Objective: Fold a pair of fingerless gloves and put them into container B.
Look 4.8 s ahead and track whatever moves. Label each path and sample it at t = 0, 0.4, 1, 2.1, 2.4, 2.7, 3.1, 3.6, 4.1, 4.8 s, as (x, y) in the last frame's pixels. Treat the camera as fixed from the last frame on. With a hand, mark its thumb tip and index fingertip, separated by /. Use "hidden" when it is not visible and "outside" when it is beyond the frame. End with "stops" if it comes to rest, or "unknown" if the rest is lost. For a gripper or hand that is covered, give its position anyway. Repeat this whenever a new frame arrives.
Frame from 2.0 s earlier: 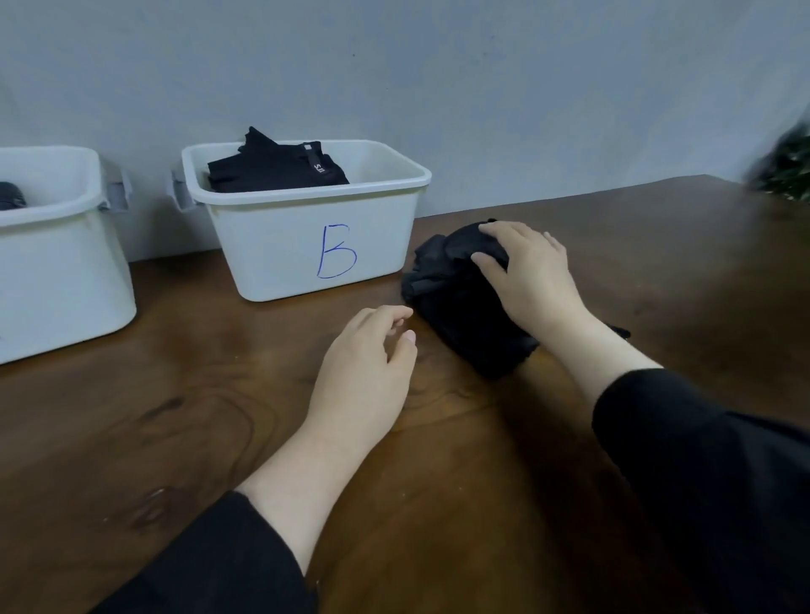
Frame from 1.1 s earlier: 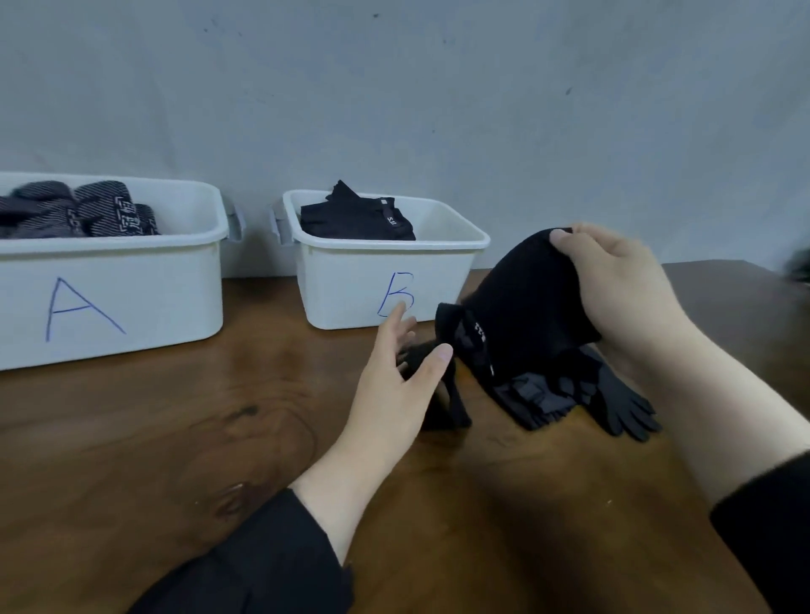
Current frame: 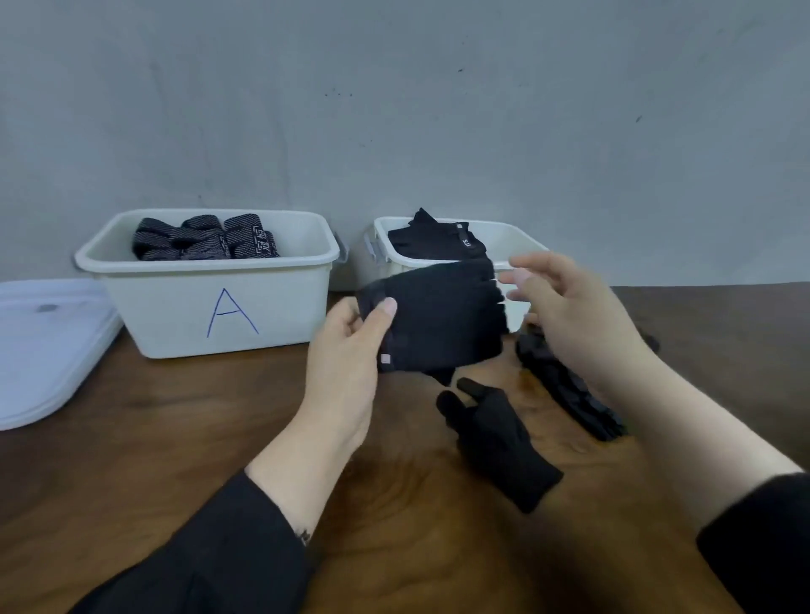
black fingerless glove: (437, 319) (313, 389) (340, 398) stops
black fingerless glove: hidden hidden hidden (555, 352) (555, 352) (565, 353) (566, 339) (523, 352) (487, 380) (442, 322)
black knit glove with white grip dots: (504, 443) (471, 425) (441, 355) (435, 370) stops
left hand: (391, 302)/(399, 295) (348, 441)/(353, 396) (334, 436)/(345, 396) (506, 424)/(508, 396) (509, 403)/(512, 376) (503, 394)/(506, 370) (501, 382)/(504, 364) (518, 409)/(517, 357) (468, 360)/(477, 354) (318, 415)/(326, 409)
right hand: (517, 271)/(500, 272) (466, 474)/(449, 422) (452, 362)/(444, 338) (583, 359)/(582, 341) (578, 364)/(574, 335) (595, 341)/(581, 334) (597, 319)/(588, 321) (544, 335)/(532, 336) (486, 379)/(484, 355) (448, 262)/(440, 268)

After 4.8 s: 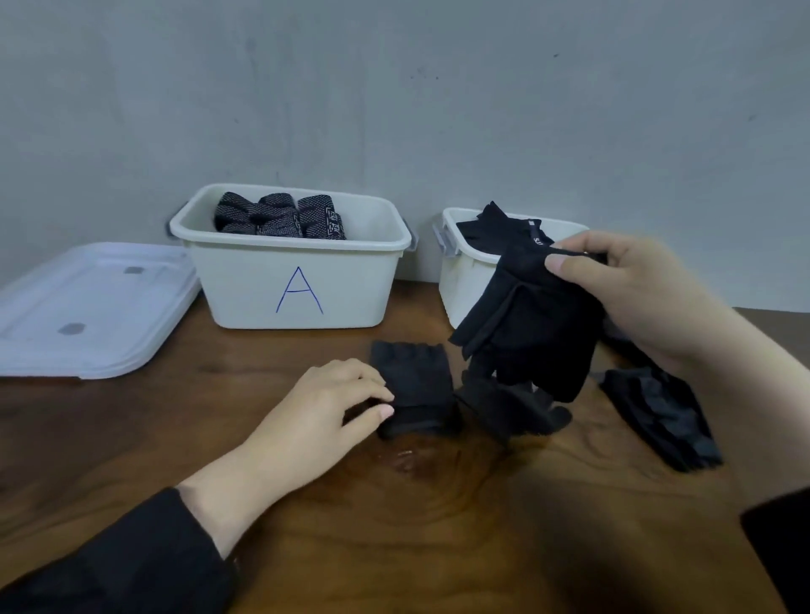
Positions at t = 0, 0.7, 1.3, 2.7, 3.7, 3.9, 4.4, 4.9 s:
black fingerless glove: (413, 384) (413, 384) (413, 384) (413, 384) (433, 352) (434, 348) (527, 328) (521, 182)
black fingerless glove: (534, 323) (589, 333) (597, 320) (399, 380) (464, 372) (470, 368) (531, 308) (518, 168)
black knit glove with white grip dots: (513, 405) (509, 416) (511, 405) (529, 427) stops
left hand: (390, 403)/(395, 398) (503, 486)/(506, 464) (514, 460)/(522, 421) (375, 377)/(362, 352) (424, 372)/(403, 320) (423, 367)/(414, 321) (432, 329)/(438, 309) (433, 311)/(443, 303)
right hand: (544, 258)/(533, 265) (603, 274)/(596, 284) (628, 266)/(617, 267) (405, 415)/(389, 420) (494, 350)/(490, 337) (500, 347)/(496, 322) (563, 286)/(544, 283) (555, 149)/(554, 147)

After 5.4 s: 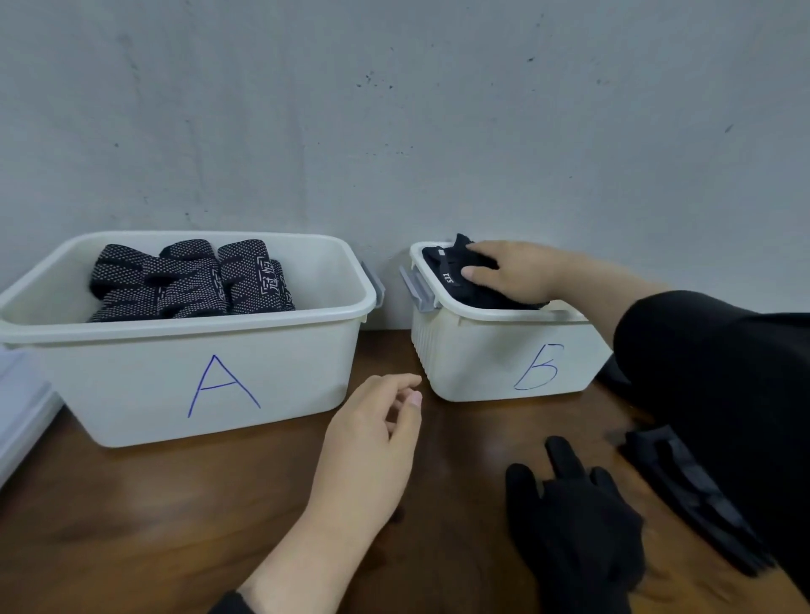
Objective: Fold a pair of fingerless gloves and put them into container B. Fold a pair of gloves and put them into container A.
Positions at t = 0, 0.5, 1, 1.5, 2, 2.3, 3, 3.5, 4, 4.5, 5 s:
black knit glove with white grip dots: (577, 532) (577, 532) (577, 532) (585, 545) (567, 515) (512, 360) (451, 520) stops
black knit glove with white grip dots: outside outside outside outside outside outside outside outside (783, 475) (780, 507) (627, 561)
left hand: (415, 388)/(426, 373) (407, 385)/(413, 368) (468, 442)/(474, 428) (507, 524)/(512, 500) (397, 464)/(417, 450) (354, 445)/(387, 449) (477, 532)/(479, 536) (743, 594)/(718, 548) (726, 569)/(707, 531) outside/(736, 459) (670, 544)/outside
right hand: (465, 269)/(466, 250) (463, 241)/(464, 226) outside/(582, 612) outside (605, 381)/(582, 383) (585, 324)/(572, 343) (536, 552)/(507, 539) (787, 479)/(784, 453) outside outside (725, 495)/(714, 483)

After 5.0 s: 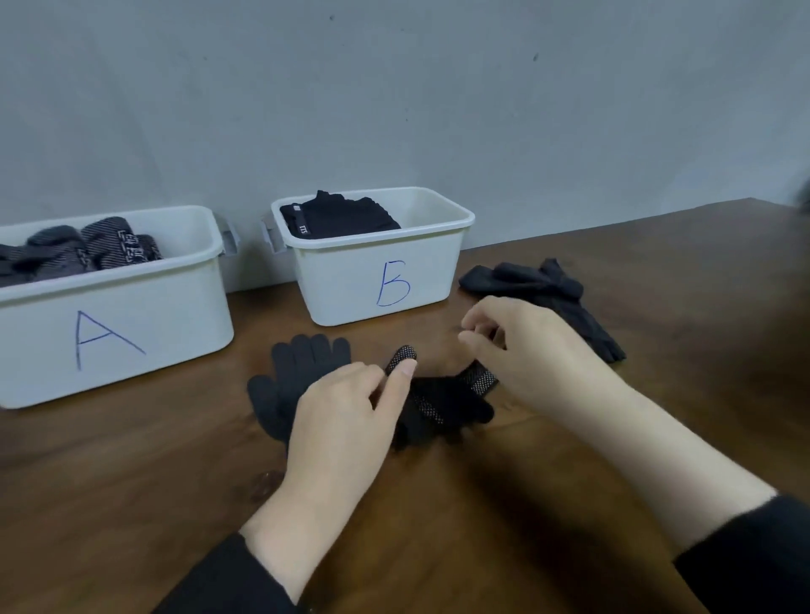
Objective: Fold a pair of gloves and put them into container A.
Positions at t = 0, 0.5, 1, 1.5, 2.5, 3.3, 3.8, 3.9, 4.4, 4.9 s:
black knit glove with white grip dots: (299, 377) (299, 377) (299, 377) (299, 377) (299, 377) (300, 410) (297, 407) (296, 407) (300, 394) (299, 396)
black knit glove with white grip dots: (440, 401) (419, 392) (342, 347) (246, 248) (295, 399) (297, 399) (295, 398) (294, 398) (295, 388) (295, 389)
left hand: (410, 362)/(371, 419) (284, 443)/(293, 447) (249, 432)/(256, 456) (206, 403)/(223, 422) (231, 403)/(244, 384) (283, 434)/(292, 410) (296, 445)/(308, 440) (291, 441)/(301, 442) (291, 416)/(277, 381) (271, 432)/(302, 401)
right hand: (463, 329)/(464, 325) (396, 434)/(397, 423) (359, 282)/(360, 304) (281, 184)/(274, 197) (327, 466)/(313, 447) (331, 458)/(326, 439) (323, 444)/(326, 437) (323, 461)/(318, 431) (323, 402)/(322, 377) (320, 426)/(314, 401)

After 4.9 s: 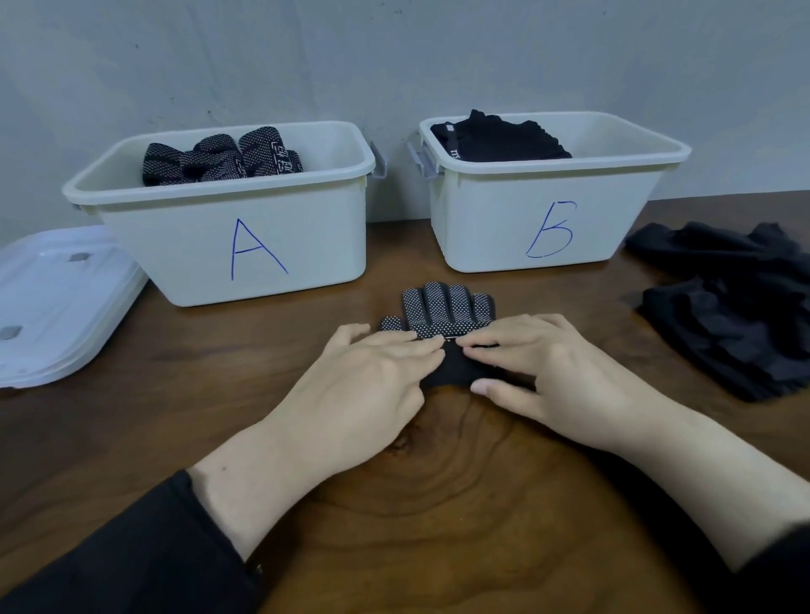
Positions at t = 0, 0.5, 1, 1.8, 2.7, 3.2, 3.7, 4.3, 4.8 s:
black knit glove with white grip dots: (447, 342) (452, 333) (451, 341) (451, 333) (458, 342) (457, 374) (463, 378) (381, 231) (183, 98)
black knit glove with white grip dots: (447, 334) (452, 325) (451, 335) (451, 330) (458, 339) (457, 373) (466, 379) (389, 233) (186, 94)
left hand: (419, 376)/(448, 349) (435, 371)/(451, 341) (429, 349)/(442, 341) (450, 363)/(441, 335) (428, 339)/(441, 329) (438, 352)/(435, 355) (429, 351)/(436, 350) (131, 174)/(161, 176) (51, 178)/(83, 190)
right hand: (472, 381)/(460, 351) (478, 369)/(459, 350) (482, 363)/(476, 365) (471, 342)/(459, 324) (473, 350)/(461, 333) (471, 350)/(453, 338) (451, 372)/(427, 353) (394, 238)/(377, 241) (194, 98)/(194, 93)

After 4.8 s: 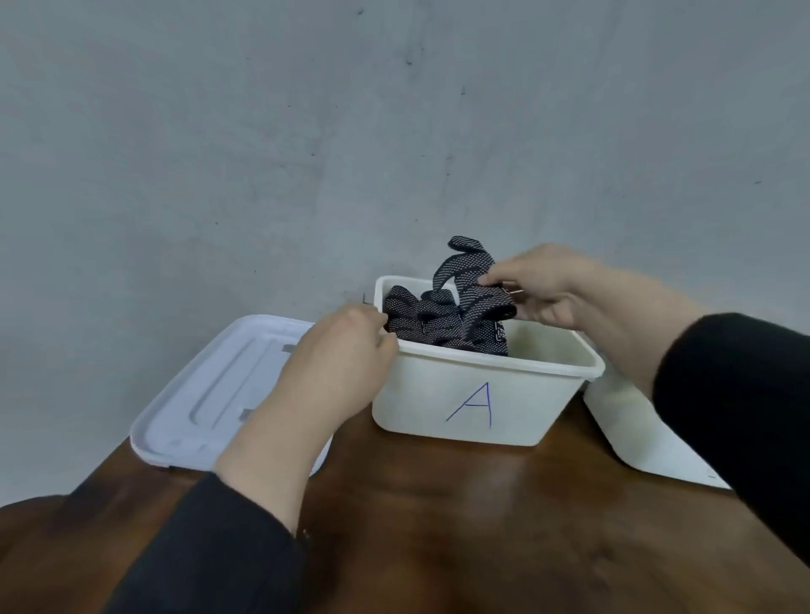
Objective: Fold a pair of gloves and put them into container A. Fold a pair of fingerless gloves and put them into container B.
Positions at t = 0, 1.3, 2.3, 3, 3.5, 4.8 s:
black knit glove with white grip dots: (475, 285) (406, 322) hidden hidden hidden hidden
black knit glove with white grip dots: (475, 281) (403, 319) hidden hidden hidden hidden
black fingerless glove: hidden hidden outside outside outside (785, 582)
left hand: (382, 326)/(383, 331) (371, 328)/(377, 333) (777, 561)/(765, 524) outside outside outside/(723, 592)
right hand: (482, 287)/(479, 281) (406, 301)/(396, 285) outside/(803, 537) outside outside outside/(724, 582)

